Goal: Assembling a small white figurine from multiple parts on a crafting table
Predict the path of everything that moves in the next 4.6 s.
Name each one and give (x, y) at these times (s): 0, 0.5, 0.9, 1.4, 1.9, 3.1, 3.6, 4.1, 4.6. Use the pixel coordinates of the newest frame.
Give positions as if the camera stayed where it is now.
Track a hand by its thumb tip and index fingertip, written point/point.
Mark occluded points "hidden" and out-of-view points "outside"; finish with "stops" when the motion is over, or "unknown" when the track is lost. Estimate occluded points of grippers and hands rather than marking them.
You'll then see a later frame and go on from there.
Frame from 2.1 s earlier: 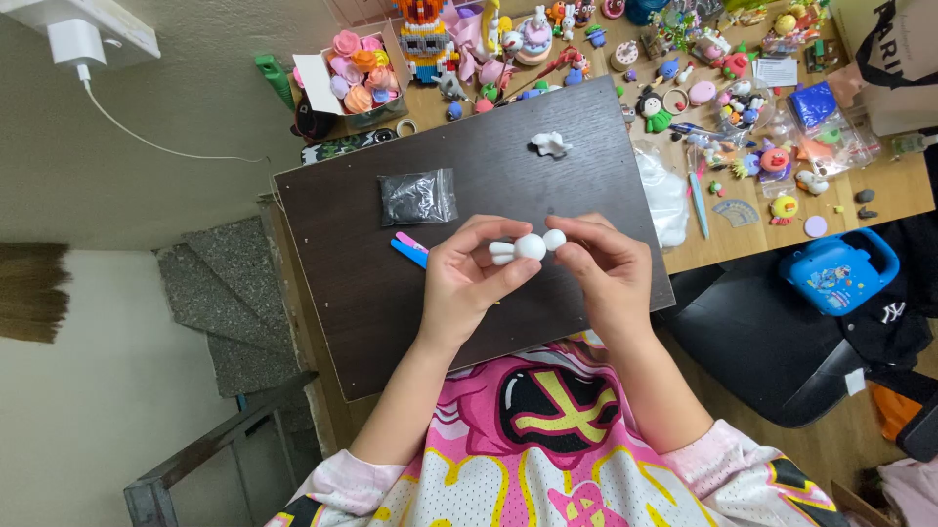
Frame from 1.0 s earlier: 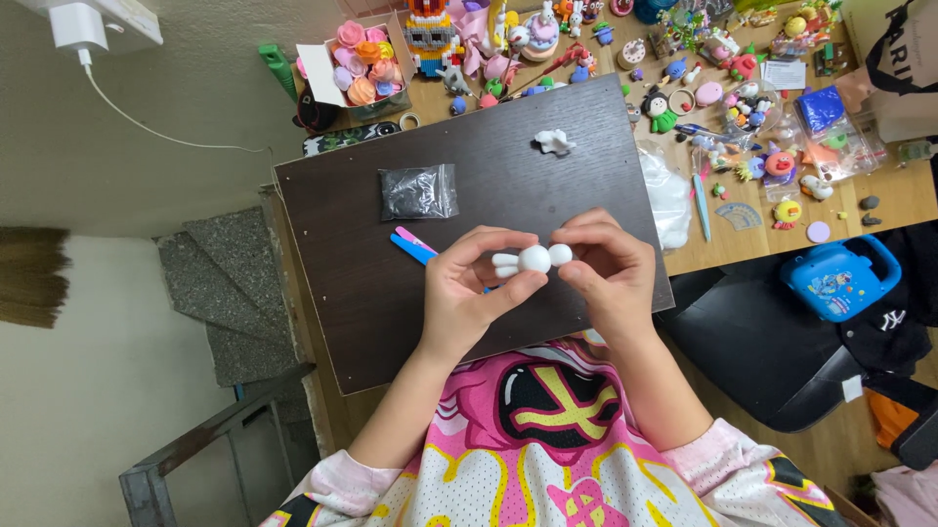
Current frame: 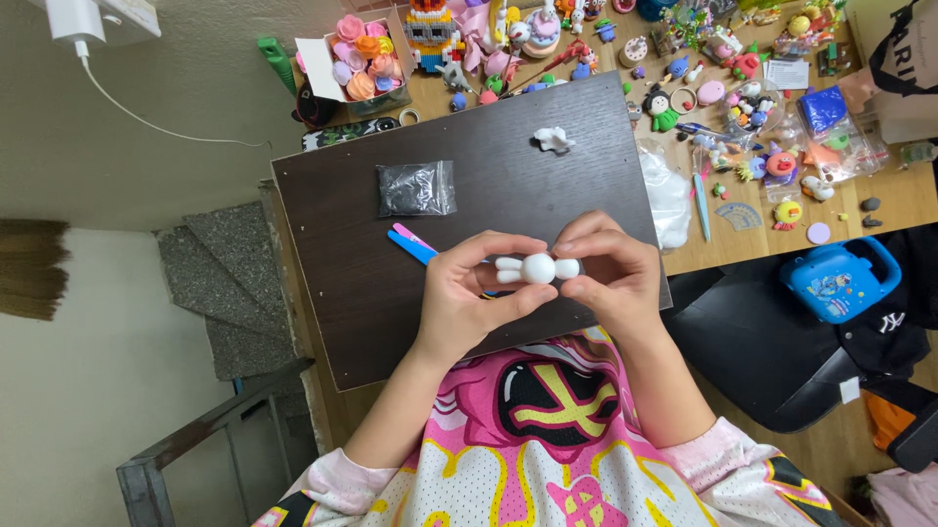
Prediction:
white clay bunny figurine: (538, 268) (540, 274) (540, 268) (546, 270) (549, 272) (535, 247) (532, 227) stops
left hand: (552, 293)/(540, 248) (552, 299)/(542, 252) (555, 291)/(542, 246) (559, 294)/(548, 250) (563, 293)/(553, 250) (553, 268)/(535, 227) (544, 244)/(541, 211) (548, 252)/(549, 197) (541, 257)/(542, 219)
right hand: (561, 286)/(558, 248) (566, 292)/(559, 257) (589, 250)/(558, 231) (593, 259)/(551, 226) (596, 260)/(544, 231) (575, 291)/(583, 221) (559, 251)/(581, 195) (542, 245)/(555, 220) (542, 245)/(552, 225)

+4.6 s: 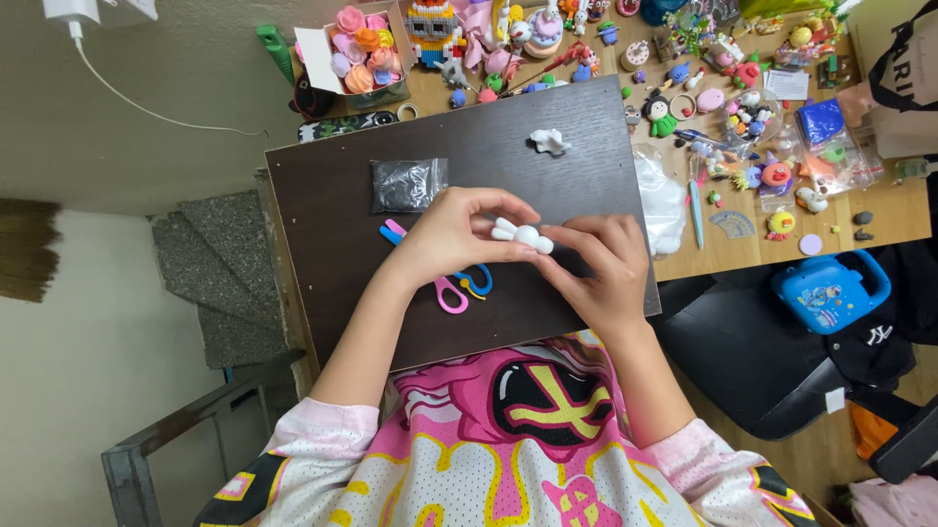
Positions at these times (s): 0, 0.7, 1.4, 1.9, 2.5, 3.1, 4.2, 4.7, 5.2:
white clay bunny figurine: (526, 236) (527, 240) (527, 233) (527, 214) (524, 211) (514, 220) (524, 223) stops
left hand: (533, 259)/(536, 221) (536, 264)/(536, 227) (537, 258)/(535, 221) (543, 238)/(535, 199) (537, 231)/(533, 197) (522, 241)/(522, 214) (485, 247)/(487, 208) (519, 231)/(507, 183) (530, 237)/(514, 196)
right hand: (535, 247)/(545, 228) (543, 250)/(546, 229) (534, 258)/(557, 212) (534, 269)/(565, 205) (541, 266)/(561, 201) (571, 261)/(596, 203) (522, 232)/(541, 212) (522, 227)/(529, 190) (536, 228)/(533, 195)

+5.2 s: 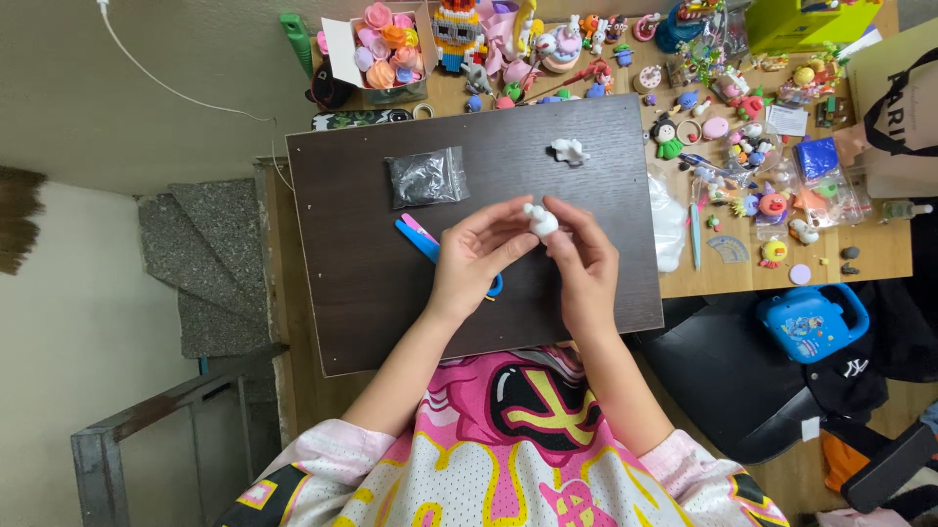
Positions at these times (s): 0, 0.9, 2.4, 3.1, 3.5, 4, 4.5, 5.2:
white clay bunny figurine: (541, 221) (543, 202) stops
left hand: (543, 241)/(531, 199) (462, 195)/(455, 162) (528, 182)/(538, 142) (587, 170)/(595, 165) (582, 164)/(602, 137) (583, 165)/(606, 149) (575, 169)/(606, 131) (578, 160)/(600, 128)
right hand: (551, 232)/(549, 200) (530, 212)/(555, 193) (575, 162)/(585, 158) (608, 157)/(595, 177) (589, 161)/(588, 166) (591, 164)/(588, 174) (576, 164)/(575, 174) (587, 161)/(581, 161)

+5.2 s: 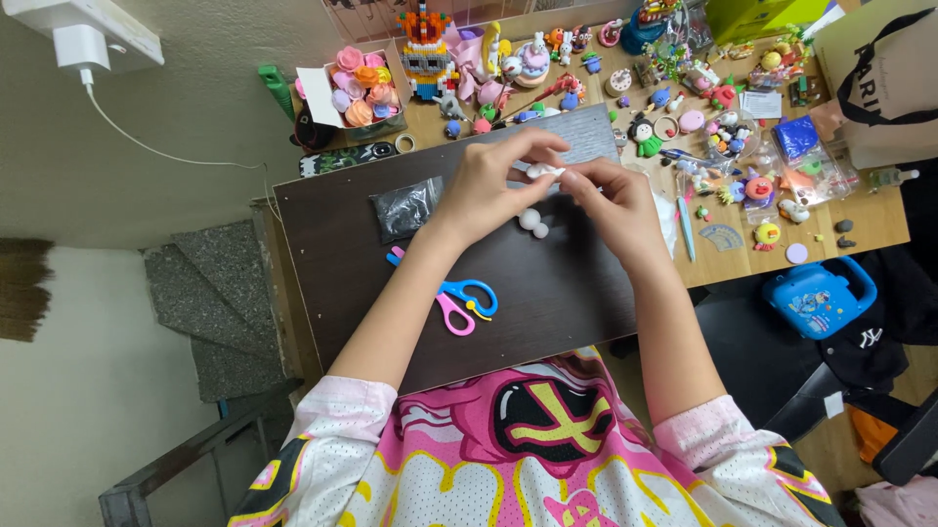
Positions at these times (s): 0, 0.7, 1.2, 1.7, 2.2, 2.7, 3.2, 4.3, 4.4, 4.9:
blue and pink scissors: (448, 294) (448, 294) (448, 294) (448, 294) (448, 294) (448, 294) (448, 294) (448, 294) (452, 304) (377, 260)
tiny bit of white clay: hidden hidden hidden hidden hidden hidden hidden (472, 231) (469, 226) (435, 237)
left hand: (552, 175)/(568, 144) (563, 190)/(575, 151) (548, 179)/(571, 149) (563, 187)/(581, 137) (558, 177)/(567, 129) (540, 256)/(539, 213) (573, 291)/(590, 255) (488, 231)/(469, 232) (473, 227)/(462, 229) (432, 237)/(426, 255)
right hand: (563, 174)/(558, 174) (557, 173)/(552, 178) (562, 172)/(568, 174) (608, 151)/(601, 170) (633, 126)/(596, 176) (584, 175)/(565, 189) (577, 196)/(569, 182) (484, 302)/(490, 259) (473, 317)/(481, 272) (425, 315)/(434, 287)

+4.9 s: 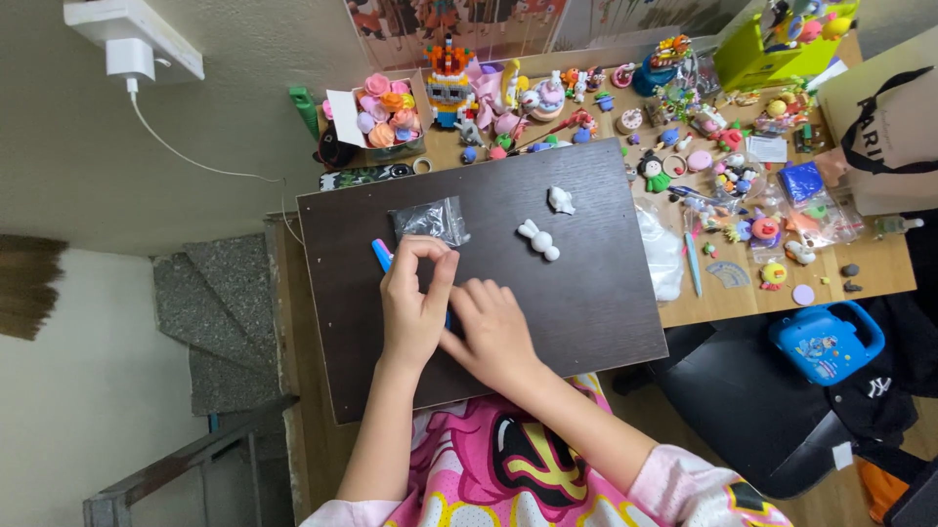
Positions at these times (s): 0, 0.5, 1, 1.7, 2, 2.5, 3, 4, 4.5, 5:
blue and pink scissors: (393, 269) (410, 295) stops
light blue sculpting tool: (693, 265) (693, 265) (693, 265) (693, 265) (693, 265) (691, 265) (692, 285) (701, 292) stops
pink sculpting tool: (696, 230) (696, 230) (696, 230) (696, 230) (696, 230) (696, 230) (696, 230) (687, 276) (671, 297) (694, 254)
tiny bit of white clay: (453, 249) (441, 253) hidden hidden hidden (579, 237) (562, 244) (559, 255) (566, 248) (506, 252)
left hand: (450, 249)/(442, 267) (449, 255)/(439, 266) (454, 249)/(447, 220) (529, 232)/(531, 215) (580, 231)/(581, 224) (583, 235)/(576, 239) (559, 240)/(557, 237) (561, 254)/(553, 252) (567, 246)/(561, 244) (504, 248)/(500, 249)
right hand: (434, 329)/(446, 301) (587, 231)/(584, 224) (494, 224)/(496, 209) (538, 220)/(518, 230) (606, 231)/(581, 224) (685, 281)/(698, 279) (695, 300)/(706, 293) (661, 325)/(664, 304) (663, 331)/(659, 319) (718, 293)/(756, 298)

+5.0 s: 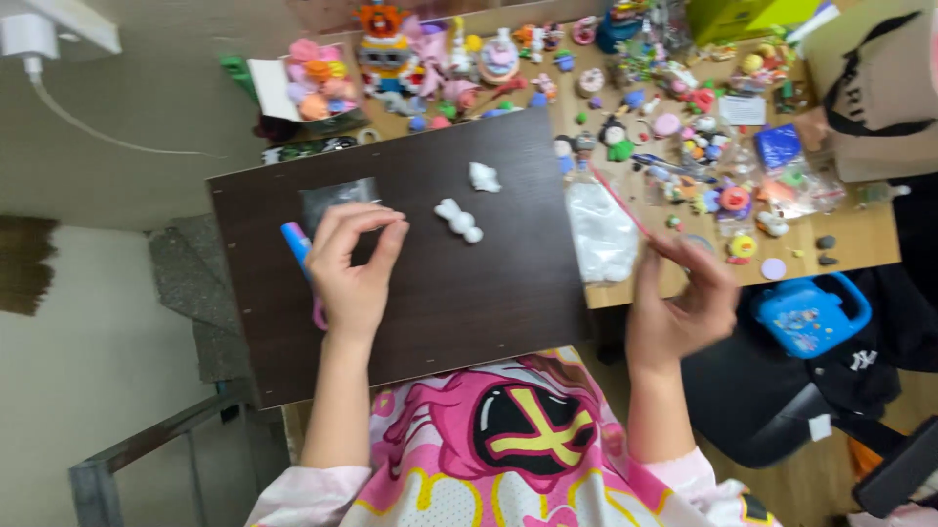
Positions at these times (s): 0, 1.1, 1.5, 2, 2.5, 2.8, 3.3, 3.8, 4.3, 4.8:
pink sculpting tool: (619, 202) hidden hidden (604, 228) stops
small yellow-green blade: hidden (601, 189) (641, 209) (493, 185) (444, 215) stops
tiny bit of white clay: (405, 220) (402, 210) (392, 207) (345, 208) (338, 198) (328, 239) (328, 249) (355, 254) (353, 249) (387, 229)
left hand: (402, 216)/(397, 217) (401, 206)/(396, 208) (394, 207)/(382, 207) (345, 204)/(336, 207) (334, 200)/(337, 196) (318, 238)/(334, 231) (311, 247)/(336, 249) (334, 260)/(323, 253) (349, 250)/(346, 247) (384, 231)/(388, 224)
right hand: (648, 241)/(683, 244) (599, 204)/(609, 198) (625, 199)/(633, 199) (502, 204)/(511, 196) (431, 188)/(431, 182) (330, 253)/(329, 232) (333, 252)/(331, 244) (374, 243)/(374, 254) (369, 253)/(363, 233) (399, 231)/(388, 224)

